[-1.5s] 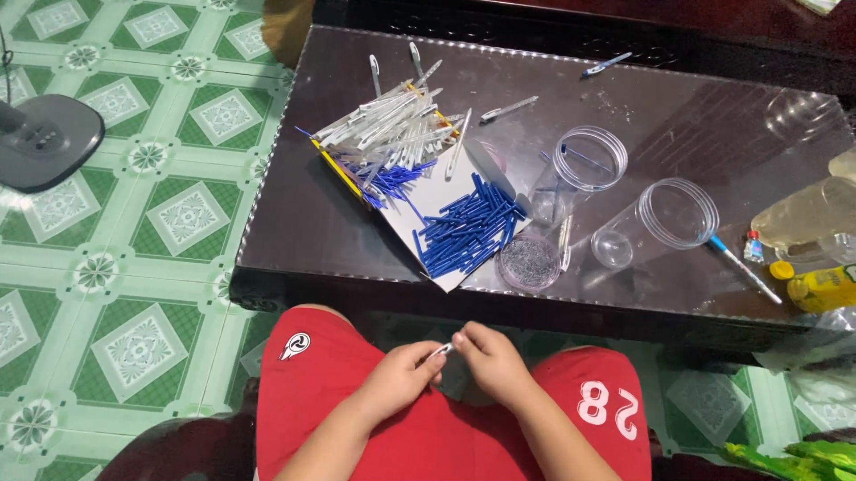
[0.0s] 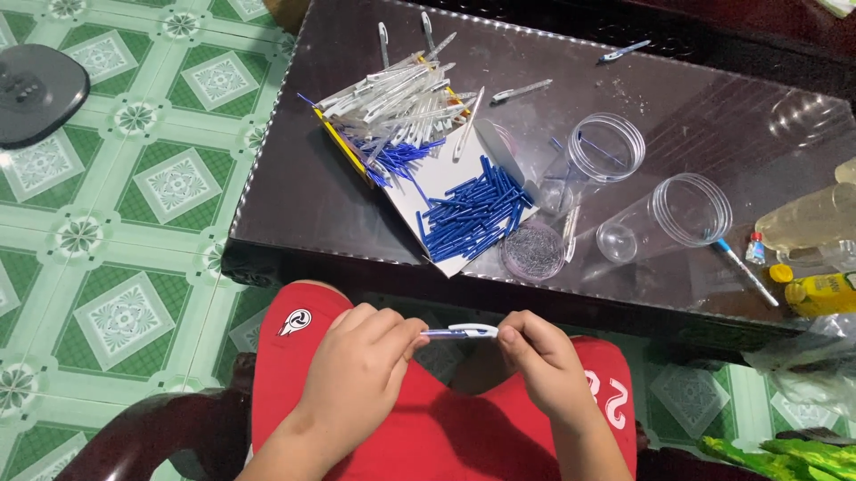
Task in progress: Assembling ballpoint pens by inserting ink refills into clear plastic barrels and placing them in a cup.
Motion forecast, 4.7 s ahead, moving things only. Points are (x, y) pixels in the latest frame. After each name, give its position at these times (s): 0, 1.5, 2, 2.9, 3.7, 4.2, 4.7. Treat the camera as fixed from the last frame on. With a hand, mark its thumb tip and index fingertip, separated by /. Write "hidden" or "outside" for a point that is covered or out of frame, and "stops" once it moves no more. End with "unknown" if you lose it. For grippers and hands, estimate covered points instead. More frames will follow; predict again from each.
assembled pen with white clip: (459, 331) (473, 349) (639, 193) hidden hidden hidden hidden
left hand: (419, 339)/(425, 330) (414, 356)/(433, 336) (396, 349)/(400, 344) (402, 313)/(407, 324) (401, 304)/(408, 314) (401, 305)/(408, 313) (415, 317)/(419, 315)
right hand: (503, 330)/(503, 350) (522, 335)/(519, 367) (681, 206)/(660, 235) (498, 156)/(491, 158) (427, 159)/(422, 155) (422, 167)/(430, 165) (483, 205)/(483, 210)

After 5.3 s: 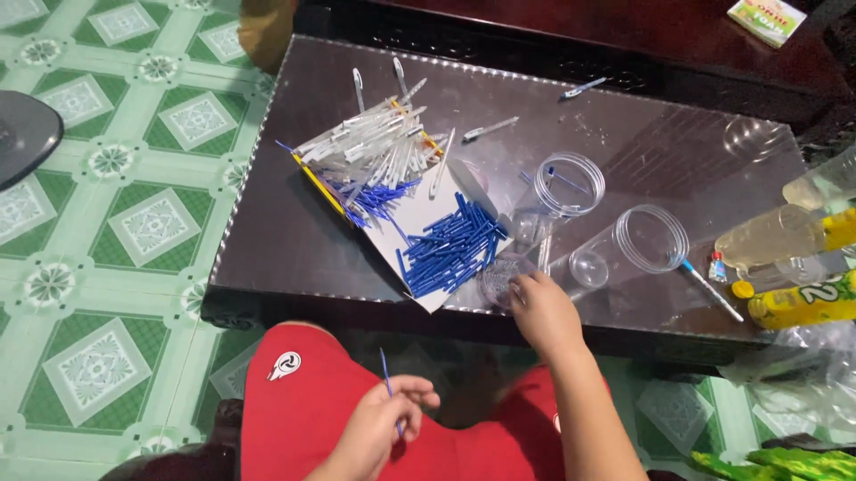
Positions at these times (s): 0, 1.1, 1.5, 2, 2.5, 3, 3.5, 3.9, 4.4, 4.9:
clear pen barrel with white clip: hidden hidden hidden hidden (418, 384) (383, 350) (394, 359) (388, 360) (385, 353) (396, 352)
thin blue ink refill: (389, 387) (388, 364) (393, 365) (396, 366) (378, 352) (361, 338) (371, 347) (360, 346) (357, 340) (367, 338)
left hand: (407, 414)/(430, 391) (404, 385)/(418, 378) (405, 384)/(423, 380) (405, 385)/(422, 381) (438, 397)/(433, 358) (383, 341)/(390, 338) (393, 349)/(397, 348) (380, 350)/(381, 345) (375, 346)/(377, 339) (386, 348)/(386, 340)
right hand: (510, 292)/(512, 287) (523, 289)/(515, 279) (520, 292)/(510, 280) (522, 288)/(515, 276) (430, 357)/(420, 349) (437, 373)/(432, 364) (388, 412)/(381, 405) (388, 403)/(378, 396) (381, 407)/(380, 398) (392, 395)/(378, 387)

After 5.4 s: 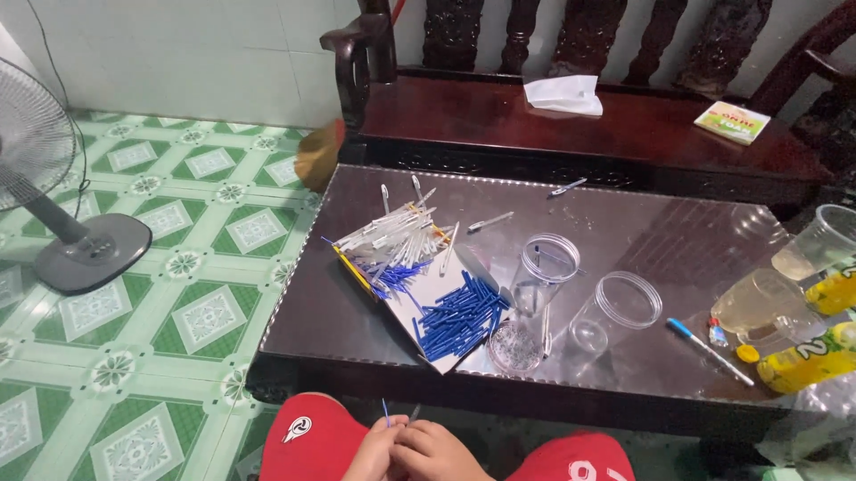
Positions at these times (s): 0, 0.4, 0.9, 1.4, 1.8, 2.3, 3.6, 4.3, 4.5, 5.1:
clear pen barrel with white clip: (412, 418) (426, 419) (427, 420) (428, 420) (426, 421) (434, 435) hidden (395, 354) (400, 359) hidden
thin blue ink refill: (387, 413) (419, 410) (435, 404) (454, 397) (462, 381) (472, 391) (483, 360) (415, 289) (416, 299) (453, 346)
left hand: (404, 423)/(406, 418) (416, 419)/(433, 422) (422, 448)/(432, 422) (430, 430)/(425, 425) (431, 434)/(436, 393) (445, 429)/(451, 431) (470, 389)/(479, 395) (409, 311)/(422, 308) (411, 314)/(424, 315) (445, 339)/(454, 342)
right hand: (396, 453)/(390, 445) (426, 425)/(429, 419) (430, 424)/(437, 414) (483, 374)/(472, 381) (480, 398)/(476, 391) (455, 412)/(490, 356) (470, 377)/(458, 372) (470, 351)/(465, 351) (467, 345)/(460, 339) (486, 317)/(475, 314)

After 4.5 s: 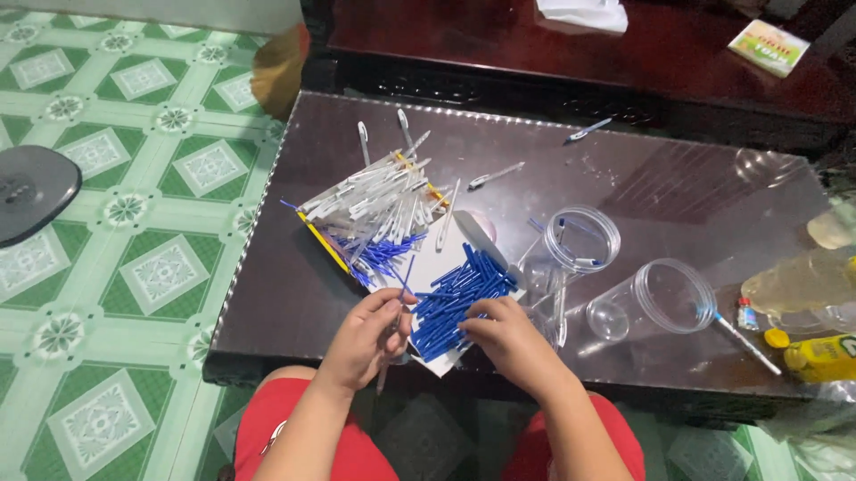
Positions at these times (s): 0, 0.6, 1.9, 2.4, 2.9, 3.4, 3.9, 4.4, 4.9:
clear pen barrel with white clip: (387, 358) hidden (424, 377) (442, 366) (456, 337) (602, 250) hidden hidden hidden
thin blue ink refill: (405, 282) (451, 343) hidden hidden hidden hidden hidden hidden hidden
dark blue plastic tube: hidden (498, 310) (466, 339) (457, 354) hidden hidden hidden hidden hidden
clear pen barrel with white clip: (448, 214) (448, 214) (448, 214) (448, 214) (448, 214) (448, 214) (448, 214) (452, 204) (351, 293)
left hand: (399, 302)/(415, 301) (442, 335)/(453, 336) (452, 352)/(467, 354) (452, 352)/(456, 362) (447, 354)/(454, 333) (411, 320)/(420, 318) (397, 305)/(407, 305) (386, 291)/(398, 292) (386, 289)/(402, 276)
right hand: (467, 336)/(459, 328) (494, 310)/(480, 304) (473, 330)/(464, 318) (463, 355)/(461, 351) (492, 325)/(481, 317) (637, 241)/(629, 231) (435, 239)/(434, 233) (443, 224)/(455, 215) (385, 318)/(387, 312)

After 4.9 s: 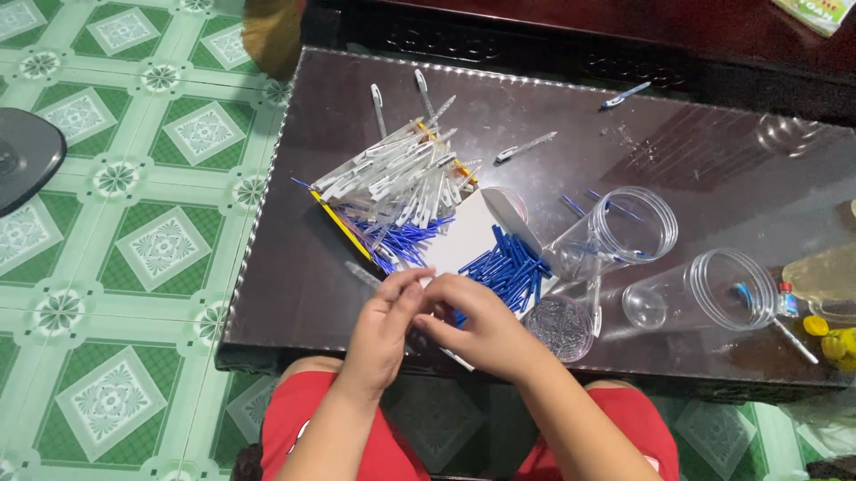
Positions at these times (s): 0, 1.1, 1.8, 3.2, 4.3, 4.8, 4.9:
clear pen barrel with white clip: (379, 290) (430, 296) (479, 316) (503, 367) hidden hidden hidden
thin blue ink refill: hidden (448, 247) hidden (550, 359) (592, 339) (593, 343) (576, 341)
left hand: (417, 286)/(433, 269) (428, 325)/(431, 261) (477, 332)/(495, 313) (518, 361)/(530, 347) (512, 353)/(524, 360) stops
right hand: (418, 318)/(420, 312) (451, 271)/(449, 254) (561, 340)/(567, 331) (531, 354)/(544, 354) (607, 339)/(592, 332) (603, 343)/(591, 334) (580, 344)/(570, 338)

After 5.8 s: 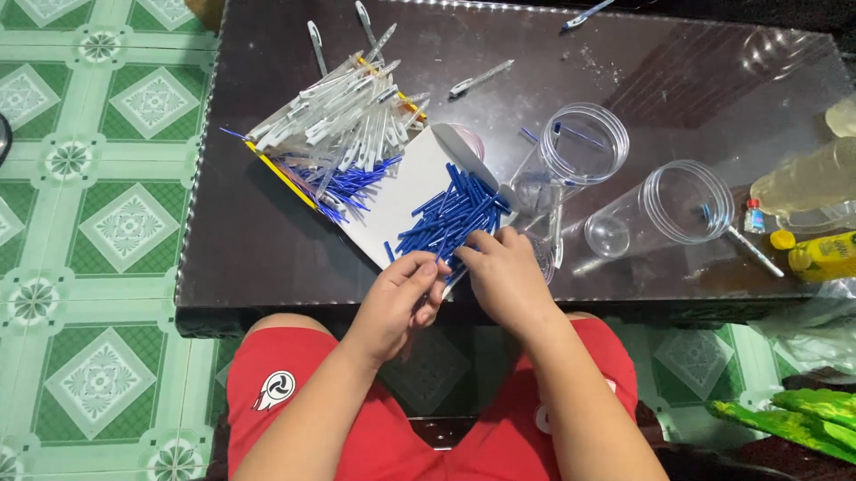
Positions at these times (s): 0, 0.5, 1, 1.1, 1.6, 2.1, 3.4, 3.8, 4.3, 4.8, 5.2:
dark blue plastic tube: hidden hidden hidden hidden hidden hidden (506, 242) (500, 245) (500, 246) (526, 229) (527, 233)
left hand: (432, 263)/(447, 267) (430, 259)/(445, 262) (432, 260)/(447, 264) (433, 261)/(449, 264) (436, 263)/(452, 267) (436, 263)/(453, 265) (449, 278)/(462, 283) (450, 281)/(463, 286) (451, 285)/(465, 289) stops
right hand: (475, 265)/(462, 258) (464, 271)/(460, 262) (462, 272)/(458, 260) (464, 271)/(459, 259) (464, 265)/(463, 259) (457, 300)/(452, 291) (511, 242)/(526, 218) (511, 244)/(520, 220) (510, 243)/(518, 220) (529, 239)/(518, 217) (520, 240)/(505, 234)

